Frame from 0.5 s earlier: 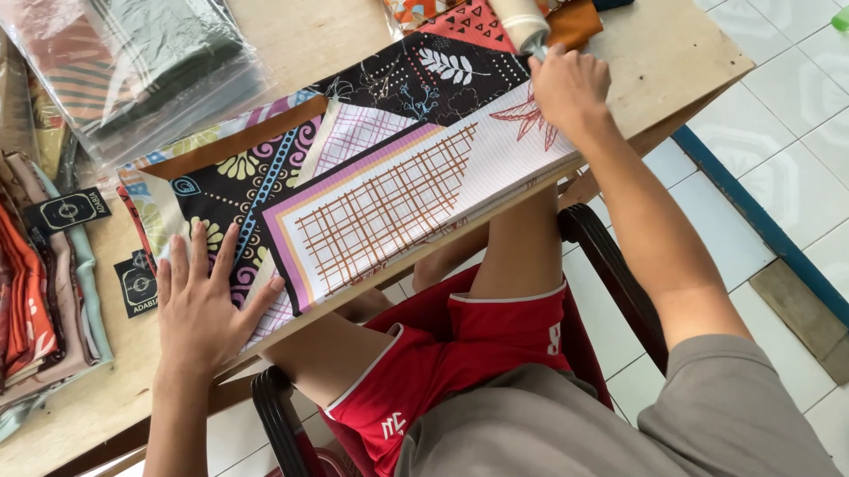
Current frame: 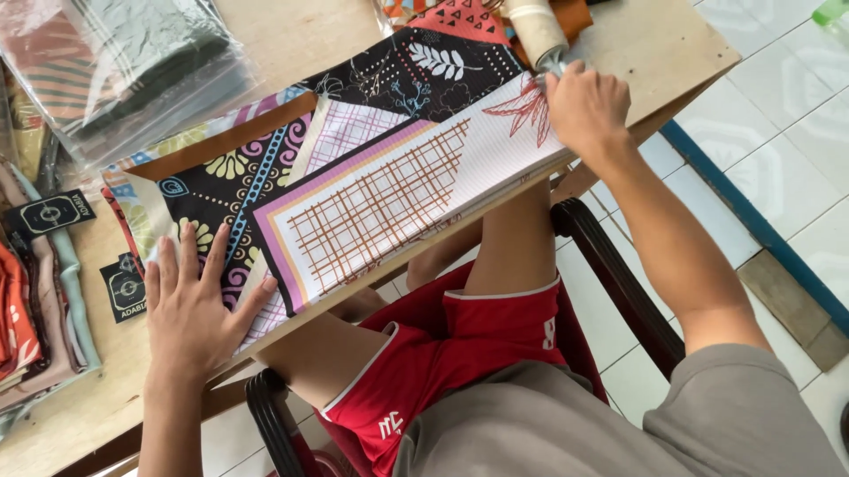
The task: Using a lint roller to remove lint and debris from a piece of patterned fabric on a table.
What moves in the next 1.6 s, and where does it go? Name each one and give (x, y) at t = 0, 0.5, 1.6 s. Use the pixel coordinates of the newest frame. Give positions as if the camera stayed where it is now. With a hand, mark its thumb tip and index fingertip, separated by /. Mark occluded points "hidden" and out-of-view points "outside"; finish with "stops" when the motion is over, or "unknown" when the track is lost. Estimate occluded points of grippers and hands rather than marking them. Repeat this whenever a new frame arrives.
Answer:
lint roller with cream roll: (539, 34) (555, 59) (548, 112)
right hand: (545, 80)/(572, 96) (567, 113)/(595, 121) (574, 158)/(604, 161)

